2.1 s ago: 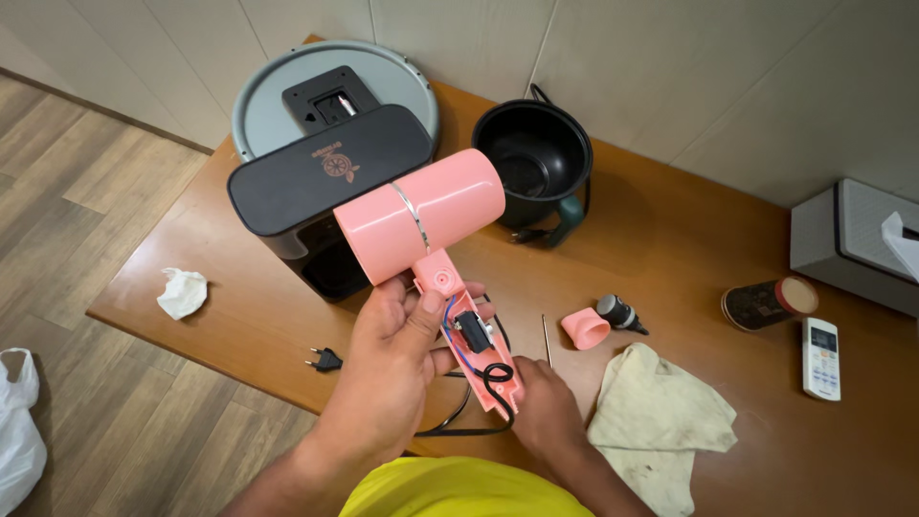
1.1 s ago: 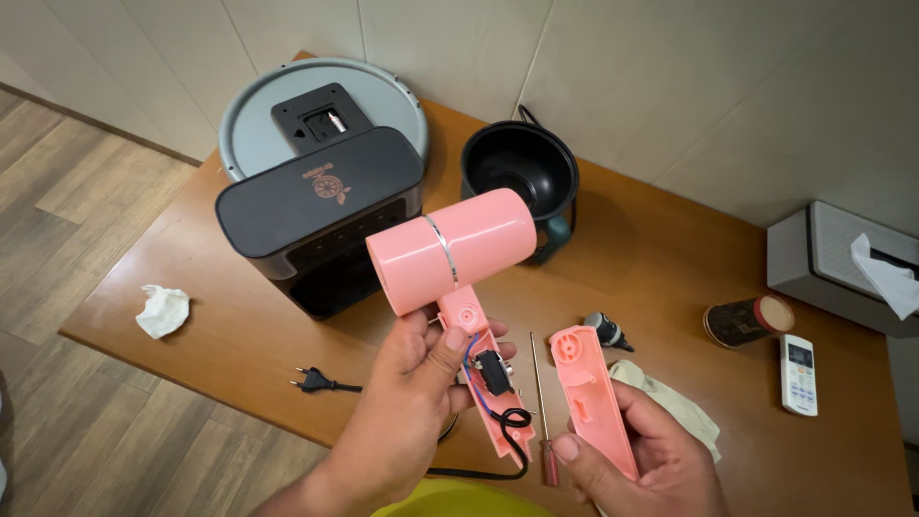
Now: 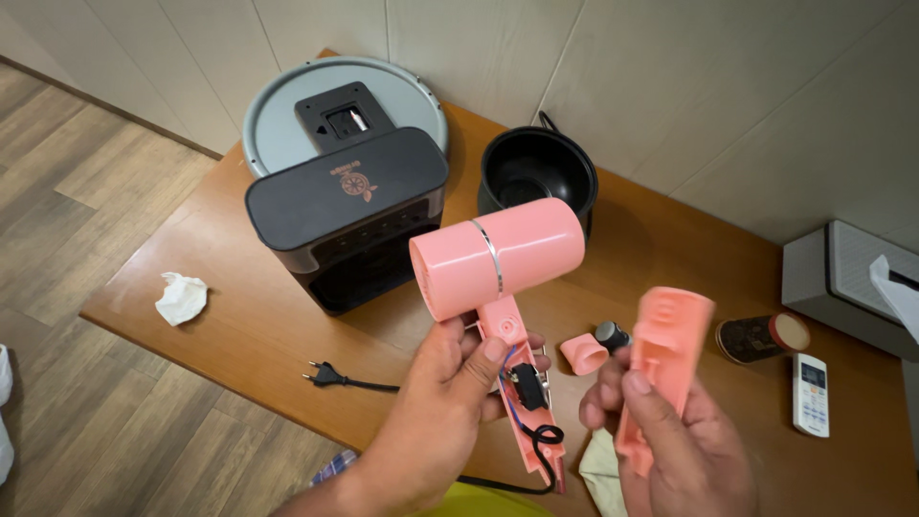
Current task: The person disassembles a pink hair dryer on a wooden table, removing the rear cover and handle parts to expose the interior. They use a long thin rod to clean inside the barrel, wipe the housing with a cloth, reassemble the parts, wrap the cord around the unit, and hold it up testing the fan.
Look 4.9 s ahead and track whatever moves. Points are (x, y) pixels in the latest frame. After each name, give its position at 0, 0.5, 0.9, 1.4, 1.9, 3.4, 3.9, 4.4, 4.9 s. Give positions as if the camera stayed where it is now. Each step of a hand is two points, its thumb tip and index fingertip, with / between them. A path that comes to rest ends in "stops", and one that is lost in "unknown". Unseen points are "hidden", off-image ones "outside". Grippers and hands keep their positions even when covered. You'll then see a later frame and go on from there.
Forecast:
pink hair dryer: (498, 287) (500, 284) (503, 284) (504, 283) (498, 285) (499, 289) (492, 295) (483, 304) (485, 303)
pink handle cover: (662, 373) (583, 340) (564, 338) (576, 346) (566, 326) (589, 355) (672, 371) (675, 410) (602, 407)
left hand: (498, 338)/(510, 307) (502, 338)/(507, 292) (506, 333)/(511, 299) (505, 337)/(510, 290) (501, 335)/(506, 298) (498, 339)/(506, 296) (490, 342)/(498, 302) (484, 353)/(487, 308) (486, 352)/(490, 309)
right hand: (638, 385)/(619, 360) (522, 327)/(548, 313) (521, 322)/(553, 309) (530, 331)/(551, 304) (525, 326)/(557, 299) (524, 340)/(543, 312) (687, 382)/(636, 295) (683, 411)/(616, 378) (653, 446)/(599, 379)

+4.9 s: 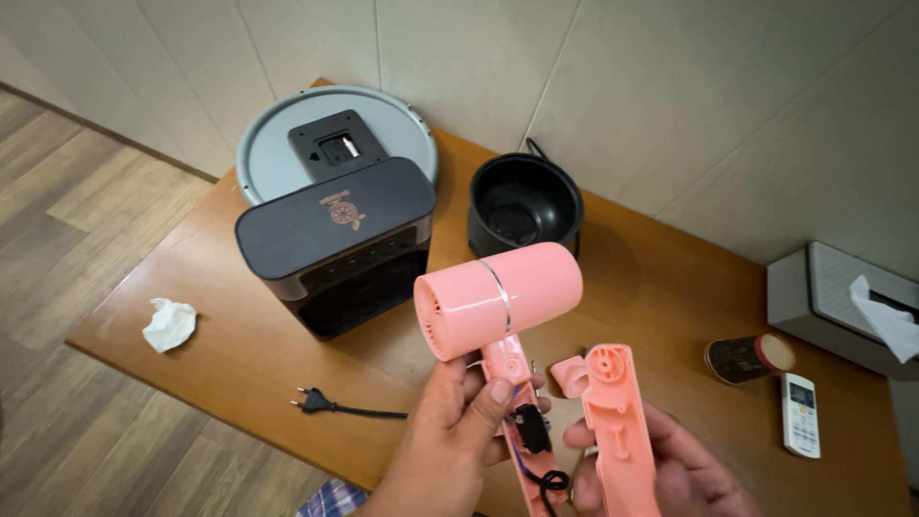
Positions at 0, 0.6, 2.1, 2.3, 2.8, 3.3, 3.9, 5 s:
pink hair dryer: (500, 327) (500, 323) (503, 318) (504, 317) (497, 319) (495, 322) (483, 313) (452, 312)
pink handle cover: (620, 434) (587, 433) (654, 456) (624, 454) (605, 451) (600, 448) (613, 462) (557, 454)
left hand: (502, 379)/(504, 332) (503, 380)/(503, 329) (504, 375)/(508, 327) (503, 374)/(507, 328) (500, 374)/(505, 332) (506, 390)/(500, 334) (523, 398)/(492, 330) (481, 395)/(465, 330)
right hand: (676, 476)/(616, 404) (577, 463)/(609, 389) (623, 458)/(625, 417) (586, 461)/(589, 429) (566, 444)/(566, 427) (550, 445)/(563, 430) (586, 449)/(578, 431) (523, 447)/(512, 439)

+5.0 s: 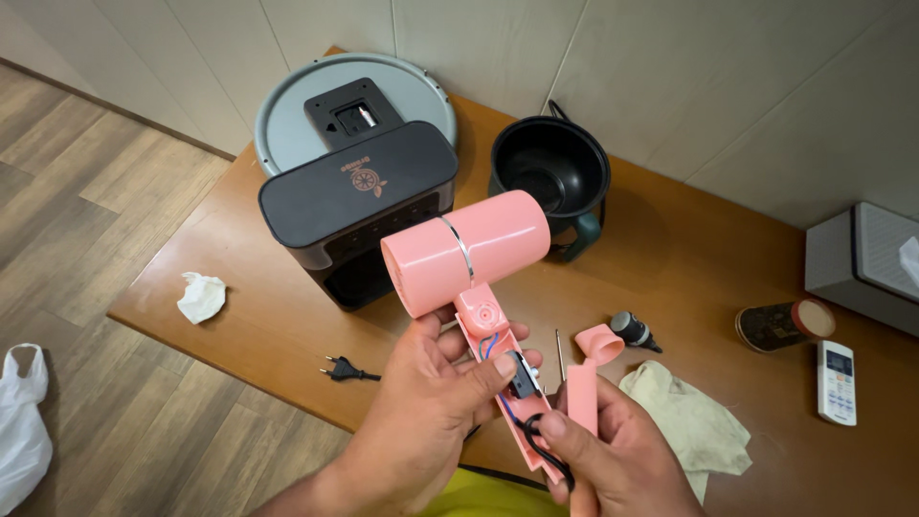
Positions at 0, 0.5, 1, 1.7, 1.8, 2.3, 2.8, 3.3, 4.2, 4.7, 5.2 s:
pink hair dryer: (472, 279) (467, 287) (457, 285) (463, 307) (463, 308) (462, 308) (459, 306) (459, 306) (472, 308) (478, 306) (482, 308)
pink handle cover: (582, 424) (610, 447) (594, 444) (549, 404) (554, 406) (594, 402) (595, 403) (581, 400) (504, 377) stops
left hand: (503, 363)/(486, 298) (505, 374)/(482, 305) (489, 372)/(472, 304) (490, 363)/(473, 324) (491, 363)/(474, 325) (489, 366)/(472, 325) (488, 364)/(473, 325) (488, 366)/(471, 324) (498, 371)/(480, 317) (501, 371)/(487, 317) (491, 370)/(488, 318)
right hand: (546, 416)/(534, 408) (566, 475)/(564, 432) (548, 460)/(561, 414) (514, 415)/(526, 387) (520, 420)/(536, 401) (578, 409)/(580, 364) (597, 396)/(571, 354) (578, 405)/(574, 361) (492, 411)/(513, 345) (498, 406)/(514, 340) (498, 407)/(515, 347)

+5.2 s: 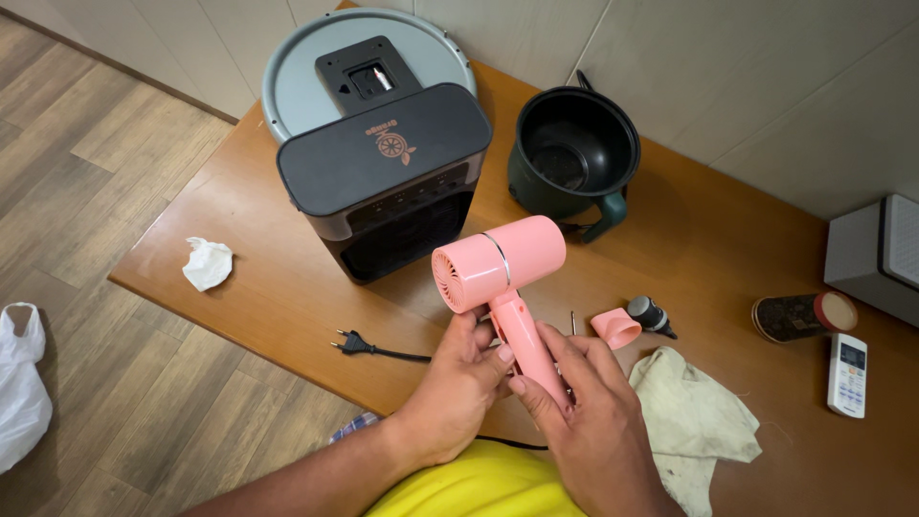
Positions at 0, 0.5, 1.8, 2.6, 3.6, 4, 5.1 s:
pink hair dryer: (503, 284) (503, 284) (506, 285) (508, 287) (500, 287) (500, 279) (539, 251)
pink handle cover: (531, 355) (532, 357) (537, 359) (537, 362) (525, 361) (528, 351) (545, 331)
left hand: (508, 347)/(506, 295) (508, 346)/(509, 296) (514, 352)/(510, 299) (520, 345)/(515, 301) (511, 332)/(515, 304) (503, 319)/(526, 296) (556, 330)/(569, 334)
right hand: (517, 385)/(536, 325) (518, 387)/(537, 327) (525, 385)/(546, 329) (527, 390)/(548, 343) (541, 385)/(536, 362) (540, 379)/(539, 366) (548, 395)/(516, 392)

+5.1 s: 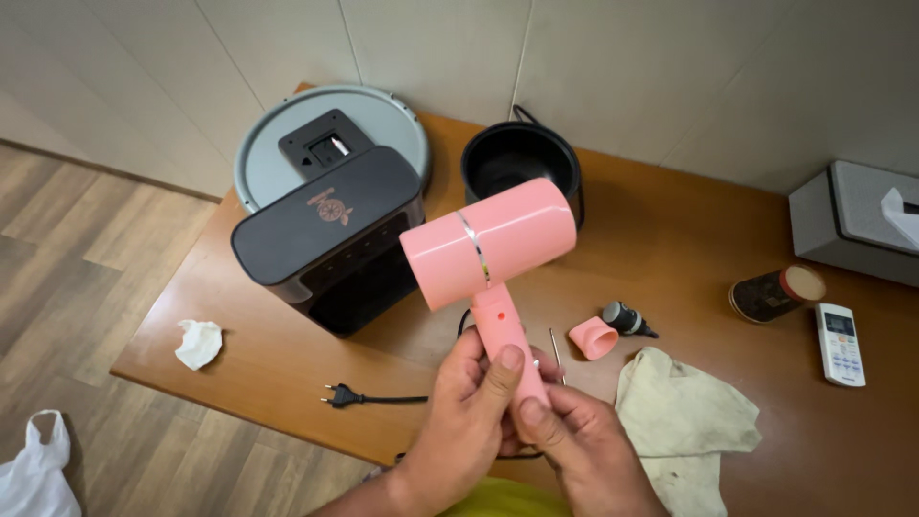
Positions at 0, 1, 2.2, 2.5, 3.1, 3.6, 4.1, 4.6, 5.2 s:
pink hair dryer: (491, 276) (558, 314) (574, 340) (581, 344) (605, 351) (587, 353) (567, 344) (504, 279) (481, 328)
pink handle cover: (511, 352) (530, 401) (523, 386) (528, 393) (536, 425) (536, 444) (523, 435) (516, 380) (517, 422)
left hand: (510, 349)/(530, 350) (536, 383)/(550, 392) (528, 368)/(546, 372) (536, 376)/(556, 355) (559, 410)/(557, 426) (554, 430)/(557, 445) (537, 421)/(547, 434) (515, 357)/(542, 364) (501, 393)/(530, 379)
right hand: (529, 415)/(502, 417) (598, 315)/(590, 261) (593, 387)/(634, 318) (618, 421)/(667, 298) (628, 412)/(645, 281) (628, 408)/(601, 283) (602, 387)/(576, 281) (541, 442)/(512, 433) (546, 485)/(522, 473)

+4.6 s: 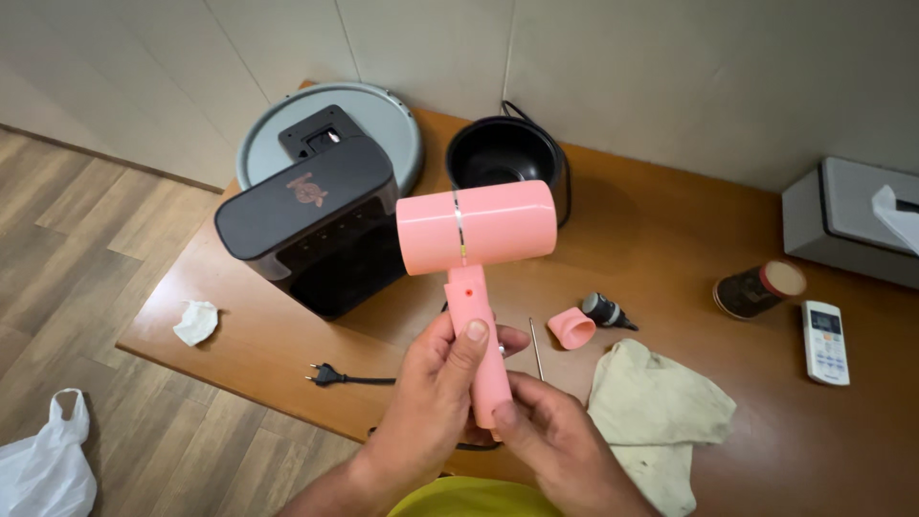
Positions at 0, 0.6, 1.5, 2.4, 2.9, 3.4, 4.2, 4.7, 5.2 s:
pink hair dryer: (471, 258) (449, 304) (443, 272) (488, 283) (490, 290) (479, 291) stops
pink handle cover: (480, 353) (480, 393) (444, 354) (470, 361) stops
long thin screwdriver with red handle: (537, 359) (537, 359) (537, 359) (537, 359) (537, 359) (559, 393) (610, 375) (602, 371) (599, 374)
small silver screw: hidden hidden (542, 397) (489, 325) hidden hidden (492, 326) stops
left hand: (474, 328)/(504, 338) (461, 362)/(494, 354) (445, 326)/(463, 333) (490, 346)/(492, 336) (493, 354)/(496, 347) (481, 334)/(495, 336) (492, 349)/(499, 331) stops
right hand: (503, 413)/(478, 406) (506, 453)/(487, 444) (545, 404)/(545, 390) (492, 329)/(497, 330) (500, 333)/(507, 336) (552, 433)/(572, 417) (660, 417)/(657, 390) (649, 412)/(645, 389) (642, 412)/(640, 390)

